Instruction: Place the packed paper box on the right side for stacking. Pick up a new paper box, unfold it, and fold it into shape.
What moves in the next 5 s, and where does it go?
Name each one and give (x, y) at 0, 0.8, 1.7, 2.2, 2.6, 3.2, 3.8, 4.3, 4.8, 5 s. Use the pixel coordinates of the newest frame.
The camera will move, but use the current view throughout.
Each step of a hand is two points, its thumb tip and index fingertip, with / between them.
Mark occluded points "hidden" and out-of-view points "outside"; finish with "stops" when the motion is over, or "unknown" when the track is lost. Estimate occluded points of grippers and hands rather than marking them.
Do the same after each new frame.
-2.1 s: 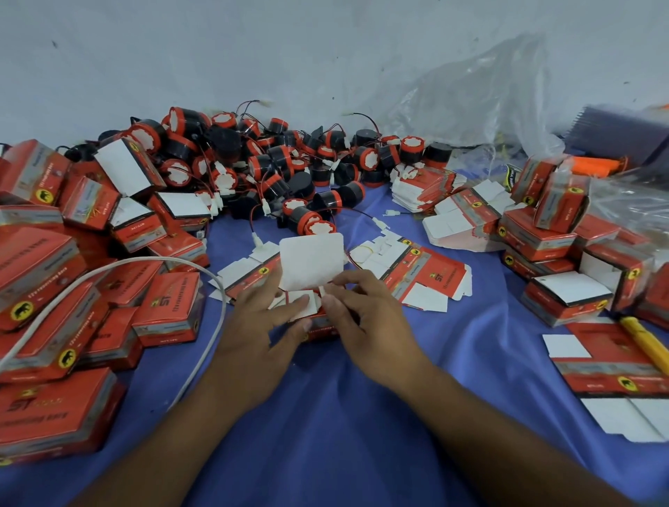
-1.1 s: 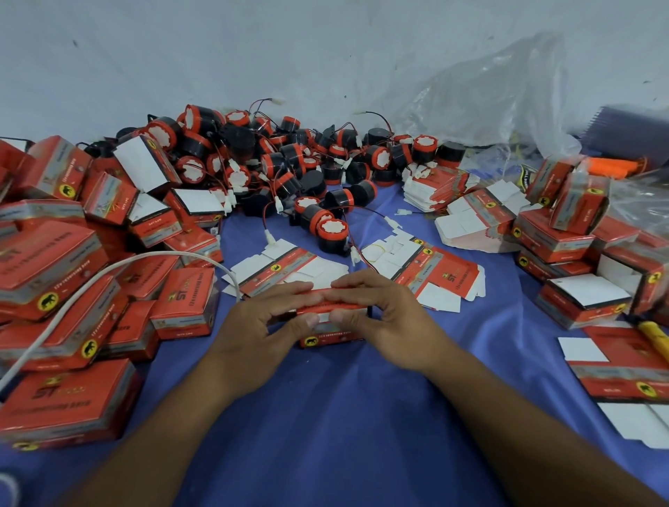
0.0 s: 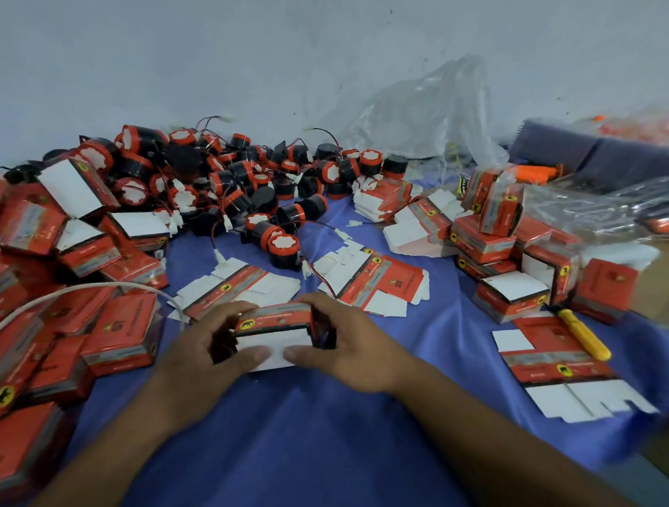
red paper box: (275, 333) (524, 254) (508, 264) stops
red paper box: (372, 278) (372, 278) (302, 232) (266, 271) (253, 315) (264, 322) (273, 351) (238, 322) (289, 330) (297, 339)
left hand: (270, 351)/(260, 307) (257, 345)/(265, 337) (250, 316)/(243, 285) (240, 313)/(266, 288) (245, 337)/(259, 280) (295, 382)/(265, 265) (273, 368)/(266, 283) (242, 321)/(257, 299) (258, 328)/(253, 275) (276, 353)/(279, 307)
right hand: (284, 348)/(285, 310) (514, 284)/(523, 261) (365, 237)/(344, 236) (238, 312)/(260, 263) (233, 360)/(247, 261) (255, 349)/(264, 252) (268, 291)/(269, 306) (269, 330)/(265, 268) (290, 339)/(256, 305) (297, 329)/(269, 302)

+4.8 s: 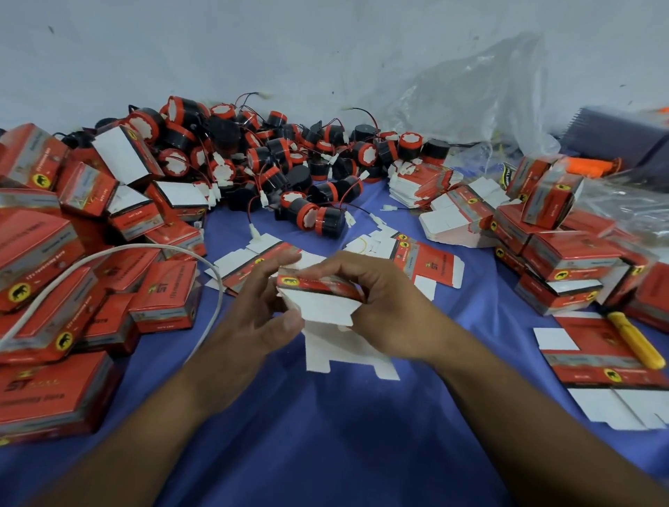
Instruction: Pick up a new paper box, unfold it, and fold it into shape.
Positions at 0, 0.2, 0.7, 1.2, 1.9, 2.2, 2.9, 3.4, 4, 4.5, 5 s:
red paper box: (326, 305) (334, 315) (316, 333) (319, 331) (280, 293) (298, 288) (292, 286) (296, 293) stops
left hand: (300, 299)/(293, 249) (316, 325)/(318, 282) (295, 315)/(305, 298) (296, 335)/(304, 317) (261, 271)/(281, 264) (261, 256)/(286, 246) (312, 305)/(270, 233) (328, 329)/(264, 234) (316, 310)/(271, 256) (331, 323)/(246, 225) (325, 320)/(277, 244)
right hand: (327, 314)/(297, 277) (333, 305)/(310, 275) (310, 304)/(297, 286) (312, 299)/(301, 281) (294, 306)/(281, 252) (308, 267)/(295, 254) (310, 267)/(302, 284) (294, 304)/(279, 245) (294, 278)/(278, 244) (294, 282)/(280, 246) (297, 271)/(281, 249)

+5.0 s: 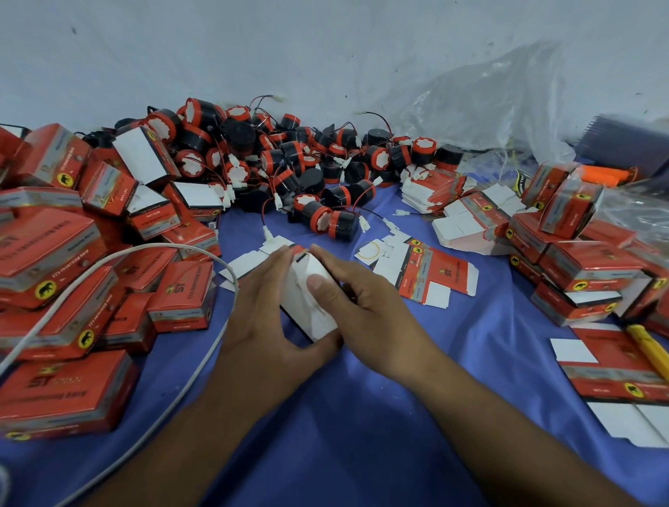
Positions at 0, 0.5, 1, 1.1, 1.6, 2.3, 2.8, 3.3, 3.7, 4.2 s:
red paper box: (311, 296) (310, 293) (317, 290) (319, 289) (327, 293) (321, 305) (323, 312) (323, 314) (329, 319) (312, 295)
left hand: (343, 325)/(296, 248) (339, 323)/(302, 253) (342, 329)/(306, 245) (341, 327)/(303, 247) (342, 332)/(302, 247) (309, 284)/(313, 274) (304, 286)/(312, 289) (314, 292)/(308, 255) (314, 314)/(304, 241) (283, 292)/(287, 283)
right hand: (316, 276)/(301, 253) (314, 279)/(312, 243) (326, 268)/(322, 233) (325, 269)/(322, 230) (332, 270)/(318, 236) (323, 292)/(307, 257) (324, 309)/(306, 276) (318, 309)/(305, 259) (316, 314)/(307, 246) (331, 282)/(350, 268)

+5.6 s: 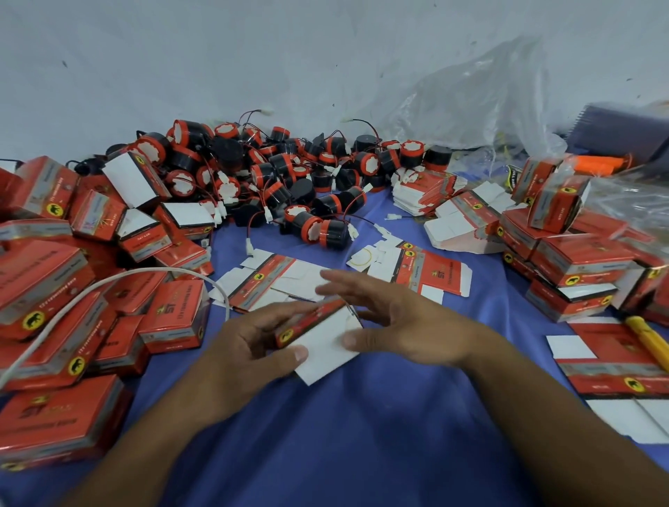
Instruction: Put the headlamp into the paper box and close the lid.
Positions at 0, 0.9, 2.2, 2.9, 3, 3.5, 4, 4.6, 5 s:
red paper box: (319, 338) (319, 309) (309, 329) (315, 314) (313, 318) (309, 322) (305, 316) (308, 312) (315, 311)
red and black headlamp: (333, 233) (333, 233) (315, 284) hidden hidden hidden hidden hidden hidden
left hand: (307, 348)/(317, 299) (314, 329)/(306, 319) (313, 346)/(301, 298) (301, 306)/(308, 319) (305, 309)/(325, 302) (308, 316)/(304, 311) (295, 303)/(279, 288) (296, 304)/(298, 284) (296, 311)/(308, 284)
right hand: (337, 336)/(320, 273) (319, 334)/(348, 308) (305, 309)/(309, 260) (316, 310)/(326, 320) (313, 312)/(314, 311) (318, 287)/(302, 273) (312, 297)/(307, 305) (310, 306)/(299, 295) (300, 315)/(316, 303)

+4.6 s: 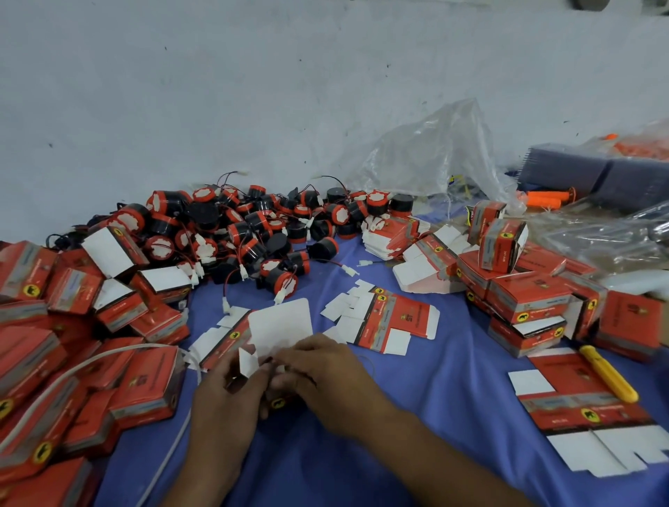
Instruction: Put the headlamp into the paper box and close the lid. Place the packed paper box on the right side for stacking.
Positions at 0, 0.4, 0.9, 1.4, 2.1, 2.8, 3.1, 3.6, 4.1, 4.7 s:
red paper box: (278, 371) (281, 370) (278, 366) (276, 365) (283, 374) (297, 378) (300, 377) (300, 384) stops
left hand: (267, 363)/(268, 343) (266, 370)/(275, 344) (267, 364)/(276, 341) (264, 357)/(242, 341) (273, 358)/(288, 341) (284, 367)/(292, 366) (286, 366)/(279, 325) (291, 387)/(295, 353) (281, 377)/(295, 352) (293, 405)/(296, 360)
right hand: (278, 366)/(268, 354) (270, 375)/(285, 361) (274, 371)/(280, 372) (273, 371)/(270, 370) (282, 371)/(291, 378) (356, 330)/(350, 328) (305, 359)/(300, 328) (305, 379)/(297, 346) (308, 372)/(291, 349) (304, 401)/(286, 349)

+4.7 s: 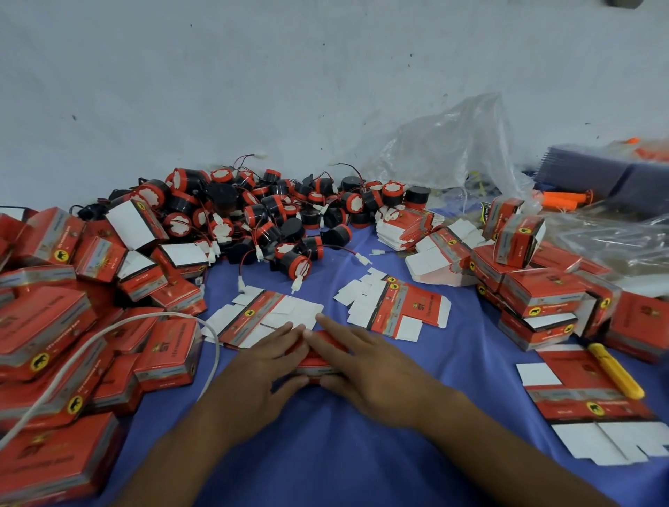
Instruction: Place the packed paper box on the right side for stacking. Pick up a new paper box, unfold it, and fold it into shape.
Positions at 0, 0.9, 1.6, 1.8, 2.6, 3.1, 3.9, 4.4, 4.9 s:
red paper box: (319, 359) (550, 260) stops
red paper box: (396, 305) (396, 305) (381, 292) (378, 284) (261, 324) (277, 333) (292, 342) (310, 320) (290, 344)
left hand: (307, 380)/(311, 338) (300, 369)/(309, 362) (301, 367)/(313, 355) (300, 361)/(310, 342) (273, 321)/(230, 269) (260, 323)/(276, 300) (263, 319)/(289, 308) (289, 327)/(250, 286) (302, 336)/(284, 306)
right hand: (319, 376)/(303, 326) (568, 267)/(563, 227) (412, 306)/(407, 291) (418, 306)/(410, 296) (297, 331)/(277, 310) (299, 371)/(275, 299) (298, 358)/(299, 288) (301, 338)/(304, 287) (308, 324)/(301, 288)

